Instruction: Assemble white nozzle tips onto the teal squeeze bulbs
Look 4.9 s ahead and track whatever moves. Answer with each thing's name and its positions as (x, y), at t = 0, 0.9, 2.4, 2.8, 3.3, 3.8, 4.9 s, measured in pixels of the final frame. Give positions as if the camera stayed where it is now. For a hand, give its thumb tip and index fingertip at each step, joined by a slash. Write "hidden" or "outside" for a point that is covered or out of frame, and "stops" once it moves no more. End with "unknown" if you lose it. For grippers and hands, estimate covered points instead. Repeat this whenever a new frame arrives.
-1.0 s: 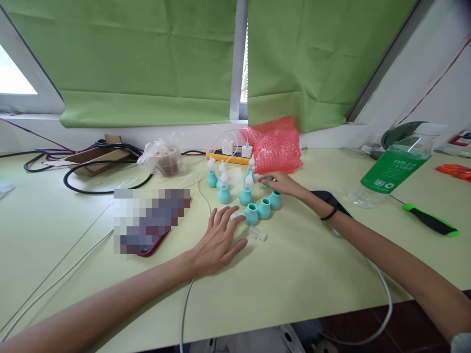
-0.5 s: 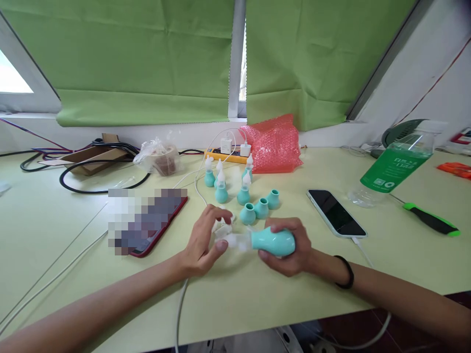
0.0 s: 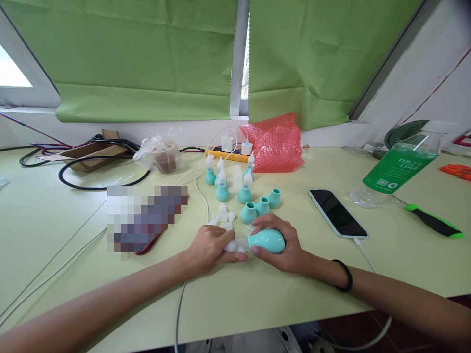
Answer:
teal squeeze bulb: (269, 241) (273, 229) (297, 272) (302, 186) (285, 189) stops
clear plastic nozzle connector: (242, 244) (248, 232) (255, 297) (253, 242) (249, 237) (246, 233) (252, 235)
white nozzle tip: (230, 246) (236, 232) hidden hidden hidden hidden hidden
left hand: (246, 258)/(228, 252) (241, 243)/(232, 229) (256, 297)/(240, 292) (249, 254)/(255, 240) (245, 246)/(247, 232) (246, 240)/(244, 223) (245, 237)/(247, 237)
right hand: (253, 250)/(255, 233) (256, 229)/(258, 229) (302, 292)/(281, 281) (306, 187)/(295, 175) (284, 182)/(290, 179) (251, 250)/(247, 231) (253, 234)/(255, 244)

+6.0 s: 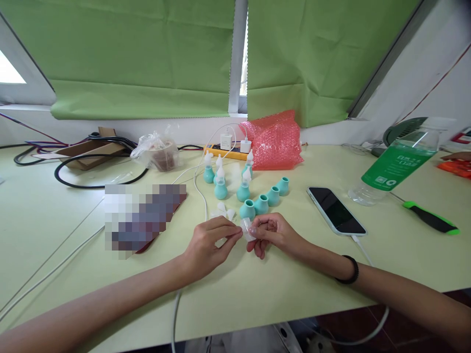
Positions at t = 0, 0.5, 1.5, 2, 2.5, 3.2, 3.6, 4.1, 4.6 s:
clear plastic nozzle connector: (248, 229) (248, 232) (250, 232) (250, 229) (258, 218) (255, 229) (254, 244) hidden hidden
left hand: (239, 234)/(245, 236) (239, 238)/(243, 241) (245, 234)/(244, 239) (240, 228)/(239, 237) (232, 227)/(234, 223) (242, 250)/(236, 230) (236, 232)/(229, 223) (232, 240)/(231, 223) (229, 232)/(236, 222)
right hand: (249, 231)/(252, 239) (250, 239)/(254, 243) (252, 233)/(254, 240) (256, 228)/(256, 234) (258, 224)/(259, 221) (258, 235)/(258, 227) (257, 251)/(256, 248) (249, 232)/(242, 222) (247, 242)/(238, 230)

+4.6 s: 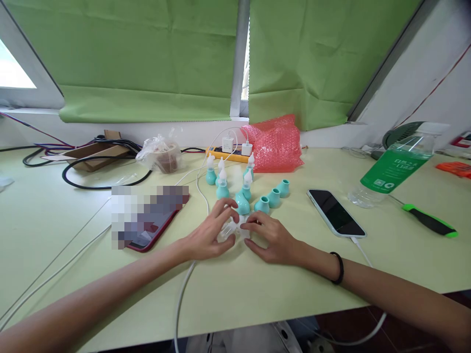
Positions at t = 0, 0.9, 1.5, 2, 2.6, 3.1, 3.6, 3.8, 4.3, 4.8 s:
teal squeeze bulb: (223, 192) (260, 232) (271, 220) (267, 225) (268, 232) (269, 234) (269, 229) (268, 234) (270, 235) (269, 228)
clear plastic nozzle connector: hidden (253, 210) (255, 211) (256, 204) (256, 210) (259, 210) (262, 206) (259, 211) (261, 210) (266, 208)
white nozzle tip: (222, 176) (249, 193) (246, 201) (233, 211) hidden hidden hidden hidden hidden hidden
left hand: (231, 232)/(238, 223) (256, 199)/(253, 194) (251, 204)/(251, 200) (240, 217)/(241, 210) (259, 214)/(255, 220) (257, 215)/(256, 221) (258, 215)/(260, 215) (263, 221)/(258, 220) (257, 216)/(258, 223) (261, 215)/(262, 218)
right hand: (249, 242)/(240, 230) (268, 243)/(267, 201) (257, 218)/(256, 213) (262, 209)/(259, 212) (261, 212)/(257, 219) (263, 215)/(259, 222) (266, 213)/(263, 218) (265, 218)/(262, 222) (267, 219)/(263, 224) (266, 219)/(264, 217)

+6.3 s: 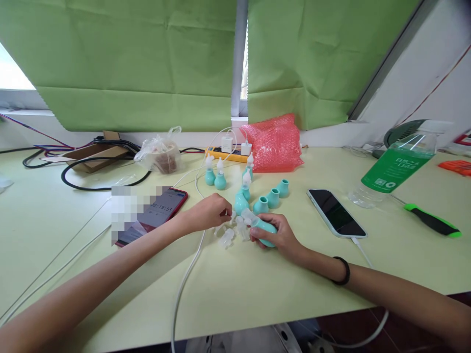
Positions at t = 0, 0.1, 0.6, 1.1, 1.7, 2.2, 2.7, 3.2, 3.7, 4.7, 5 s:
teal squeeze bulb: (266, 232) (264, 233) (259, 249) (264, 255) (265, 212) (278, 193) (285, 184) (289, 178) (278, 179) stops
teal squeeze bulb: (241, 204) (241, 204) (241, 204) (241, 204) (240, 205) (268, 161) (268, 185) stops
teal squeeze bulb: (246, 193) (246, 193) (246, 193) (246, 193) (246, 193) (246, 193) (246, 193) (246, 193) (257, 194) (263, 242) (261, 233)
left hand: (229, 215)/(230, 221) (235, 208)/(234, 214) (258, 226)/(239, 247) (253, 210)/(236, 228) (242, 200)/(234, 192) (271, 167)/(269, 154) (263, 162)/(269, 165) (284, 181)/(276, 183) (270, 172)/(262, 181) (249, 198)/(250, 199) (234, 207)/(240, 202)
right hand: (251, 230)/(254, 232) (248, 233)/(253, 237) (245, 253)/(250, 259) (248, 265)/(254, 264) (262, 209)/(258, 201) (266, 182)/(266, 177) (281, 169)/(277, 169) (285, 176)/(285, 177) (277, 163)/(280, 164) (251, 230)/(255, 231) (248, 236)/(252, 227)

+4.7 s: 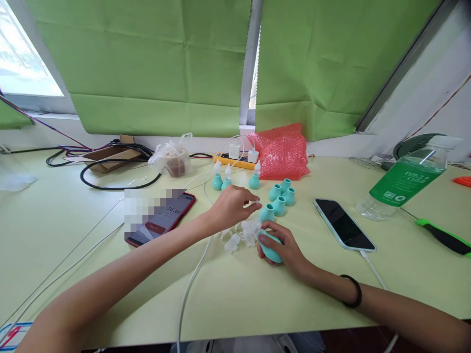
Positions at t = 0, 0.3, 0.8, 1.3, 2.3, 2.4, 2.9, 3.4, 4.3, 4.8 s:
teal squeeze bulb: (271, 247) (269, 238) (270, 241) (266, 245) (269, 247) (270, 245) (269, 244) (271, 244) (272, 246) (274, 236)
clear plastic nozzle connector: (254, 230) (249, 231) (249, 235) (249, 236) (250, 239) (251, 237) (250, 237) (252, 238) (253, 238) (254, 228)
left hand: (257, 203)/(258, 205) (242, 212)/(247, 207) (248, 231)/(254, 234) (244, 230)/(249, 237) (241, 235)/(239, 241) (244, 231)/(244, 236) (242, 229)/(240, 240) (245, 230)/(242, 236) (245, 233)/(242, 241) (250, 228)/(245, 233)
right hand: (259, 235)/(262, 236) (255, 241)/(259, 233) (256, 243)/(256, 235) (256, 247)/(257, 237) (259, 248)/(257, 238) (259, 246)/(259, 235) (259, 246)/(257, 236) (261, 244)/(260, 234) (262, 246)/(260, 236) (263, 238)/(263, 229)

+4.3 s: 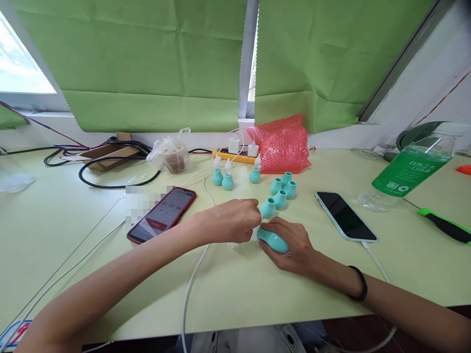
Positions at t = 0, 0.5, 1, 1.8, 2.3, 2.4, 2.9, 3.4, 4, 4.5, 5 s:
teal squeeze bulb: (274, 240) (276, 230) (273, 236) (277, 223) (274, 235) (273, 238) (275, 207) (259, 192) (257, 195) stops
teal squeeze bulb: (227, 182) (227, 182) (227, 182) (227, 182) (227, 182) (227, 182) (227, 182) (227, 182) (232, 181) (234, 185) (230, 168)
clear plastic nozzle connector: (255, 232) (256, 222) (255, 227) (256, 214) (258, 227) (255, 230) hidden hidden hidden hidden hidden
left hand: (246, 228)/(243, 236) (251, 222)/(246, 228) (250, 223)/(246, 233) (242, 208)/(245, 211) (275, 214)/(252, 232) (276, 215)/(252, 233) (250, 207)/(236, 204) (230, 174)/(230, 162) (231, 187)/(238, 176) (237, 202)/(242, 194) (237, 184)/(240, 163)
right hand: (263, 240)/(261, 230) (264, 232)/(265, 223) (264, 236)/(261, 226) (265, 222)/(266, 220) (263, 233)/(264, 237) (263, 236)/(265, 241) (270, 208)/(271, 197) (263, 188)/(264, 184) (252, 183)/(251, 162) (247, 186)/(239, 183) (235, 171)/(238, 168)

